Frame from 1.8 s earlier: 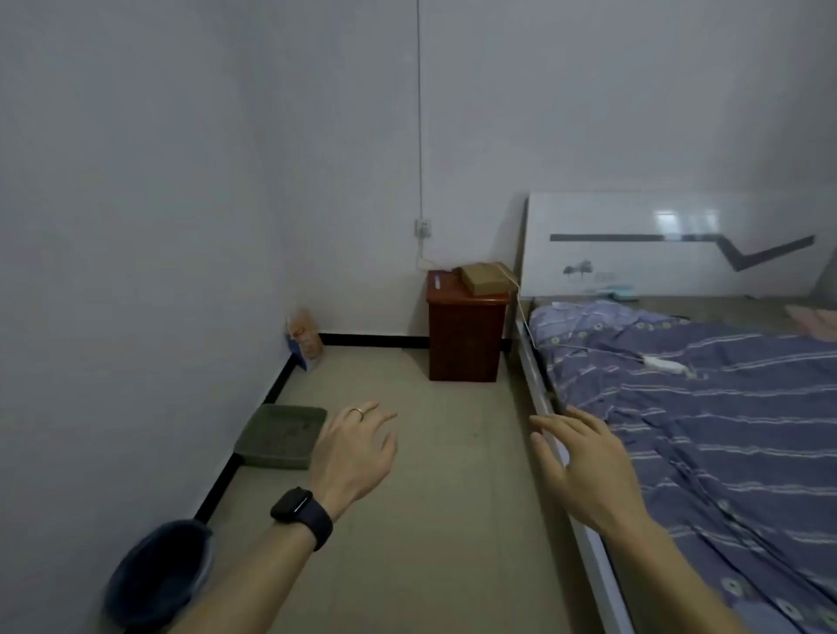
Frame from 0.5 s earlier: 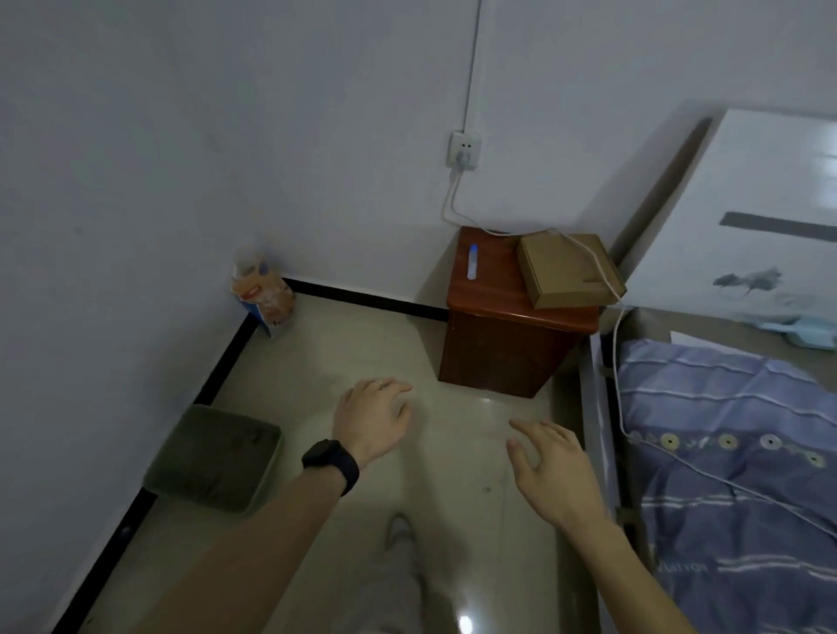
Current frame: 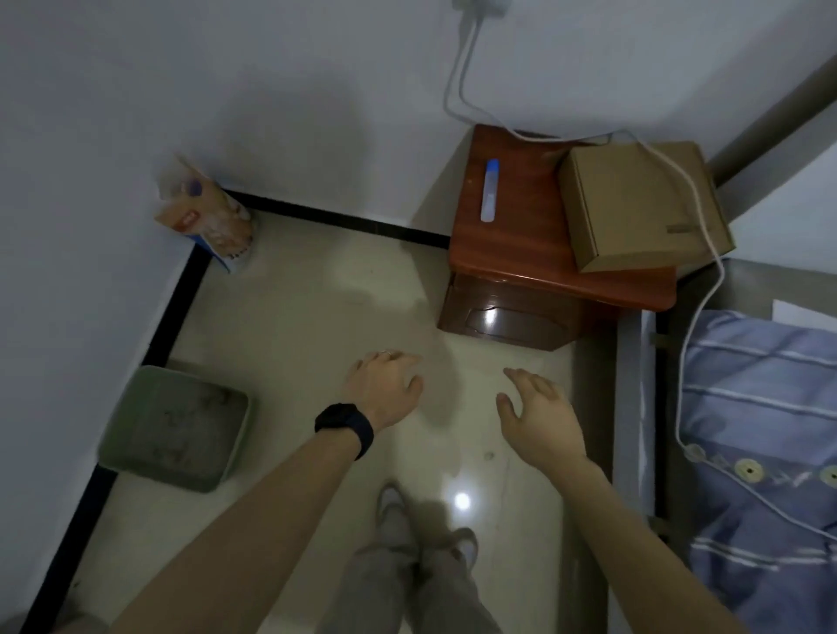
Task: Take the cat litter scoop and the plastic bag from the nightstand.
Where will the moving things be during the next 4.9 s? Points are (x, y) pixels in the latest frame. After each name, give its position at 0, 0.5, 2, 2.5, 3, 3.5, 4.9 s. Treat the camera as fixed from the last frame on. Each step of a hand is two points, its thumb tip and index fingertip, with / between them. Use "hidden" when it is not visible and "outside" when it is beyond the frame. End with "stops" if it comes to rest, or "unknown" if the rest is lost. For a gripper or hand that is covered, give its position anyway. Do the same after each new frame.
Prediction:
wooden nightstand door: (510, 322) (510, 322) (528, 343) (537, 371) (569, 403) (597, 400) (606, 391)
white slotted litter scoop: hidden hidden hidden (528, 341) (528, 341) (528, 341) (510, 297)
translucent plastic bag with red print: hidden hidden (488, 324) (488, 324) (488, 324) (488, 324) (470, 308)
left hand: (418, 373)/(417, 353) (445, 319)/(436, 297) (478, 329)/(484, 307) (516, 312)/(521, 283) (518, 316)/(517, 282) (515, 322)/(517, 289) (473, 316)/(467, 308)
right hand: (501, 393)/(507, 365) (473, 323)/(489, 293) (486, 349)/(487, 332) (521, 405)/(519, 394) (583, 436)/(598, 399) (569, 418)/(597, 403) (504, 318)/(508, 322)

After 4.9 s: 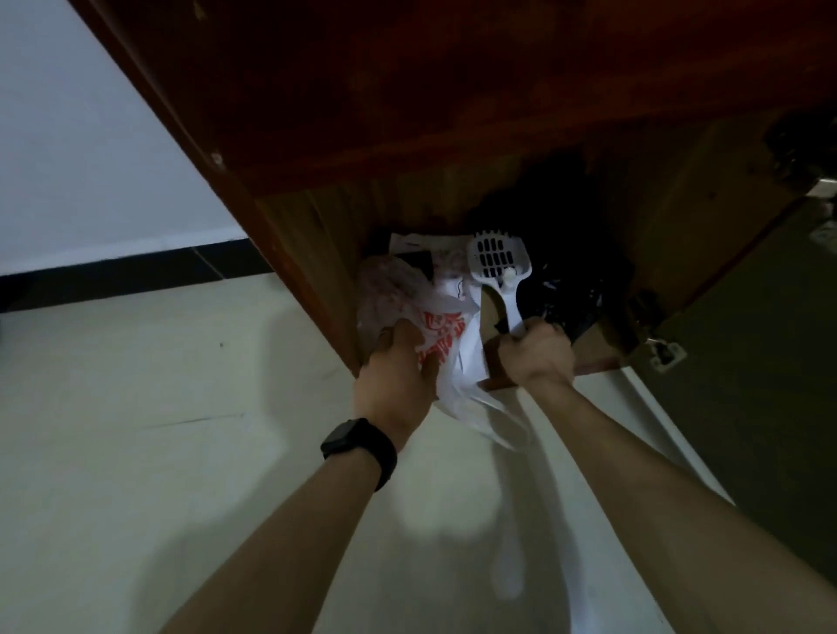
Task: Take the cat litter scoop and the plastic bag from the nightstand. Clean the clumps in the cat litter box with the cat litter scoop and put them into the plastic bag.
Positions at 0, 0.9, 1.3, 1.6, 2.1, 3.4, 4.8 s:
wooden nightstand door: (765, 392) (765, 392) (765, 392) outside (717, 450) (559, 270) hidden
white slotted litter scoop: (504, 278) (363, 494) (441, 497) (644, 394) (610, 403) outside hidden
translucent plastic bag with red print: (425, 333) (393, 549) (381, 423) (545, 293) (567, 286) outside hidden
left hand: (436, 347)/(414, 333) (352, 491)/(345, 490) (390, 484)/(399, 468) (574, 390)/(573, 316) (538, 367)/(552, 302) outside unknown
right hand: (510, 329)/(522, 337) (429, 626)/(429, 589) (620, 608)/(611, 495) unknown

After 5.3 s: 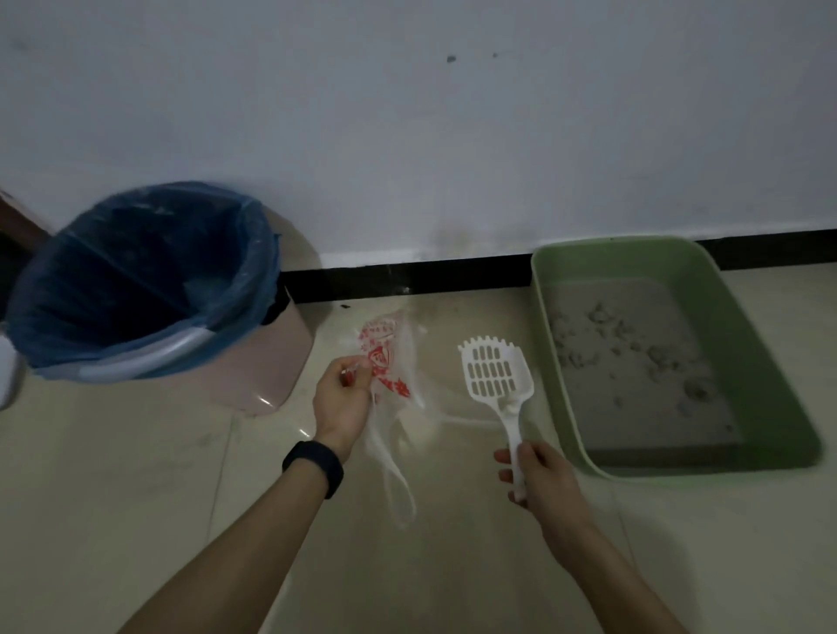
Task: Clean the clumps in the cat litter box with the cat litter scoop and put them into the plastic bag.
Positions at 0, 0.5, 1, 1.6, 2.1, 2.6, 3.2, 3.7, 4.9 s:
white slotted litter scoop: (504, 395) (451, 329) stops
translucent plastic bag with red print: (390, 373) (368, 338) (369, 355) (459, 259) (579, 256) (493, 270) (404, 377) (394, 387) (381, 365)
left hand: (366, 359)/(369, 363) (347, 327)/(350, 337) (354, 326)/(359, 339) (383, 221)/(379, 217) (523, 150)/(521, 165) (388, 285)/(393, 256) (372, 376)/(372, 358) (339, 397)/(361, 387) (384, 373)/(370, 350)
right hand: (523, 447)/(504, 452) (466, 368)/(453, 377) (375, 381)/(396, 316) (500, 203)/(507, 195) (658, 171)/(611, 209) (562, 209)/(530, 218) (442, 390)/(425, 323) (426, 402)/(418, 349) (460, 355)/(480, 355)

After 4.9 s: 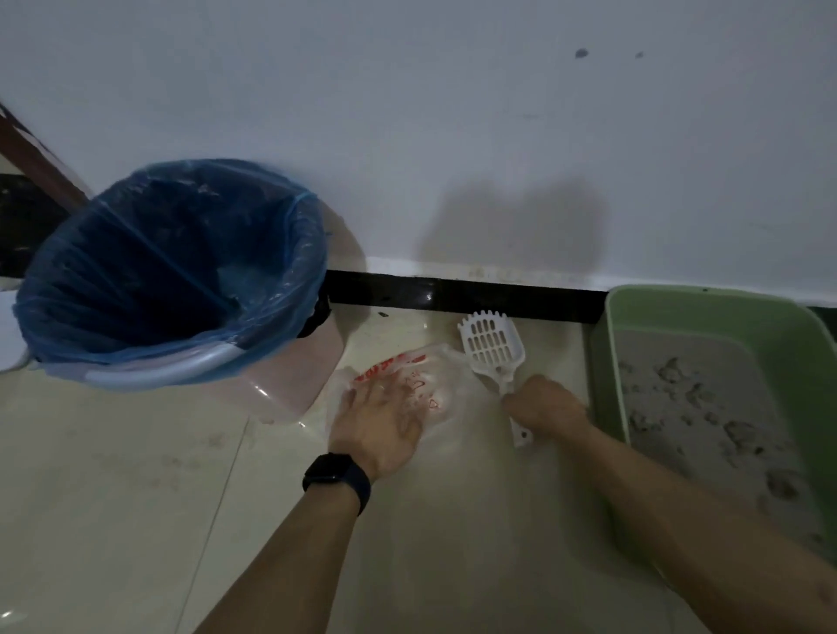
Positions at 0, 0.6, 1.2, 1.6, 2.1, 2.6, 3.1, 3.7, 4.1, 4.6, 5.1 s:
white slotted litter scoop: (498, 362) (553, 330) (725, 454) (633, 417) (676, 386) (629, 361) (472, 379) (436, 382) (529, 323) (739, 443) (671, 470)
translucent plastic bag with red print: (416, 392) (437, 401) (399, 406) (399, 406) (399, 406) (399, 406) (407, 411) (418, 409) (443, 406) (427, 410) (427, 410)
left hand: (422, 408)/(408, 375) (459, 406)/(447, 368) (631, 414)/(620, 353) (609, 432)/(599, 362) (601, 416)/(579, 347) (461, 370)/(442, 325) (379, 423)/(357, 390) (346, 435)/(335, 376) (400, 410)/(374, 359) (632, 426)/(601, 370) (600, 433)/(592, 368)
right hand: (506, 396)/(527, 398) (609, 361)/(608, 377) (792, 469)/(814, 496) (681, 445)/(671, 449) (722, 438)/(704, 458) (686, 403)/(677, 428) (519, 402)/(531, 424) (509, 423)/(504, 404) (587, 354)/(593, 373) (806, 453)/(833, 495) (726, 473)/(763, 508)

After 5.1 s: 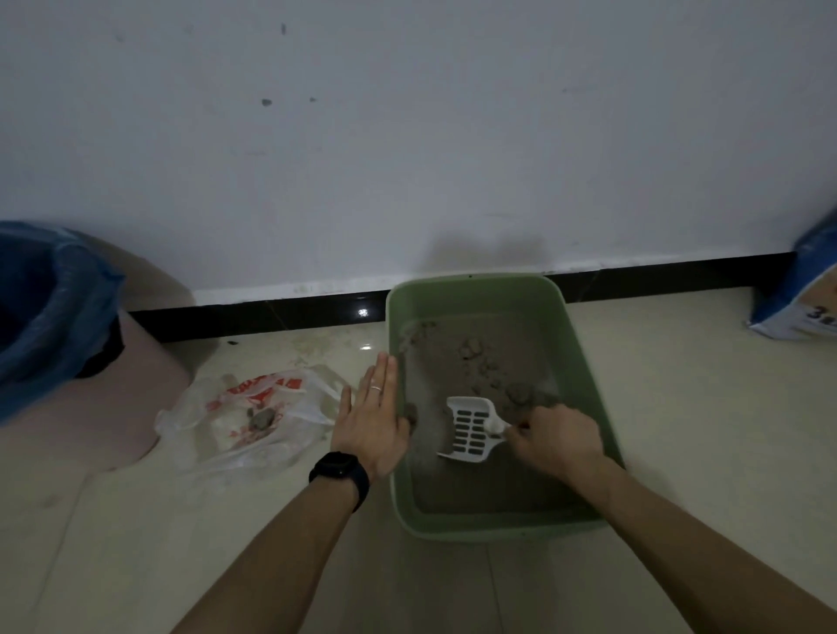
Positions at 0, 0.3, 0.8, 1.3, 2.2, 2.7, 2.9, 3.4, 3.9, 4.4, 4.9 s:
white slotted litter scoop: (480, 430) (456, 413) (438, 370) (439, 396) (429, 347) (446, 340) (455, 341) (333, 366) (268, 409) (240, 421) (400, 318)
translucent plastic bag with red print: (251, 425) (251, 425) (251, 425) (251, 425) (251, 425) (251, 425) (251, 425) (270, 414) (257, 433) (247, 429) (260, 418)
left hand: (402, 410)/(386, 354) (400, 412)/(388, 356) (401, 411)/(387, 356) (399, 413)/(381, 357) (399, 414)/(385, 359) (402, 412)/(385, 358) (390, 396)/(380, 351) (249, 412)/(230, 375) (188, 488)/(179, 429) (164, 486)/(138, 412) (256, 419)/(237, 376)
right hand: (507, 421)/(537, 444) (492, 413)/(500, 425) (451, 405)/(456, 408) (455, 424)/(456, 440) (440, 373)/(433, 384) (461, 378)/(455, 396) (471, 371)/(463, 391) (369, 387)/(368, 417) (298, 416)/(318, 417) (306, 442)/(302, 422) (431, 338)/(436, 355)

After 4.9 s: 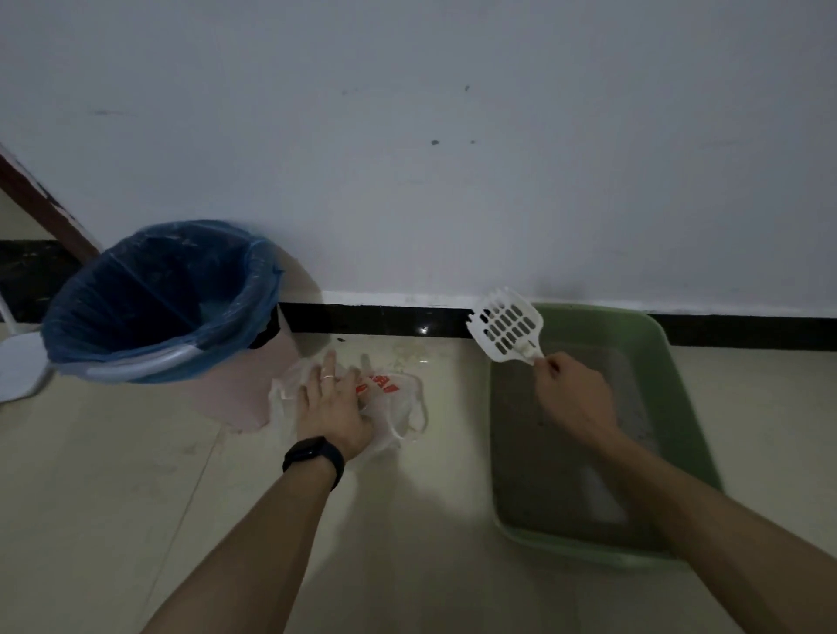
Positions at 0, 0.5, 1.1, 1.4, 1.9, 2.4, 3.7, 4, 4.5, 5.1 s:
white slotted litter scoop: (511, 335) (667, 444) (585, 400) (553, 376) (588, 382) (563, 360) (332, 391) (347, 391) (523, 328) (686, 451)
translucent plastic bag with red print: (366, 408) (343, 414) (343, 414) (343, 414) (343, 414) (343, 414) (346, 421) (347, 419) (329, 409) (329, 409)
left hand: (372, 406)/(359, 366) (526, 418)/(517, 368) (505, 429)/(486, 369) (503, 434)/(485, 369) (512, 435)/(492, 370) (487, 434)/(481, 377) (289, 446)/(281, 382) (289, 445)/(288, 381) (435, 388)/(419, 341) (518, 430)/(508, 382)
right hand: (541, 355)/(541, 372) (697, 444)/(721, 456) (605, 427)/(609, 439) (564, 403)/(563, 414) (611, 416)/(603, 433) (592, 394)/(581, 415) (378, 411)/(376, 392) (409, 424)/(402, 408) (554, 352)/(553, 377) (719, 445)/(724, 446)

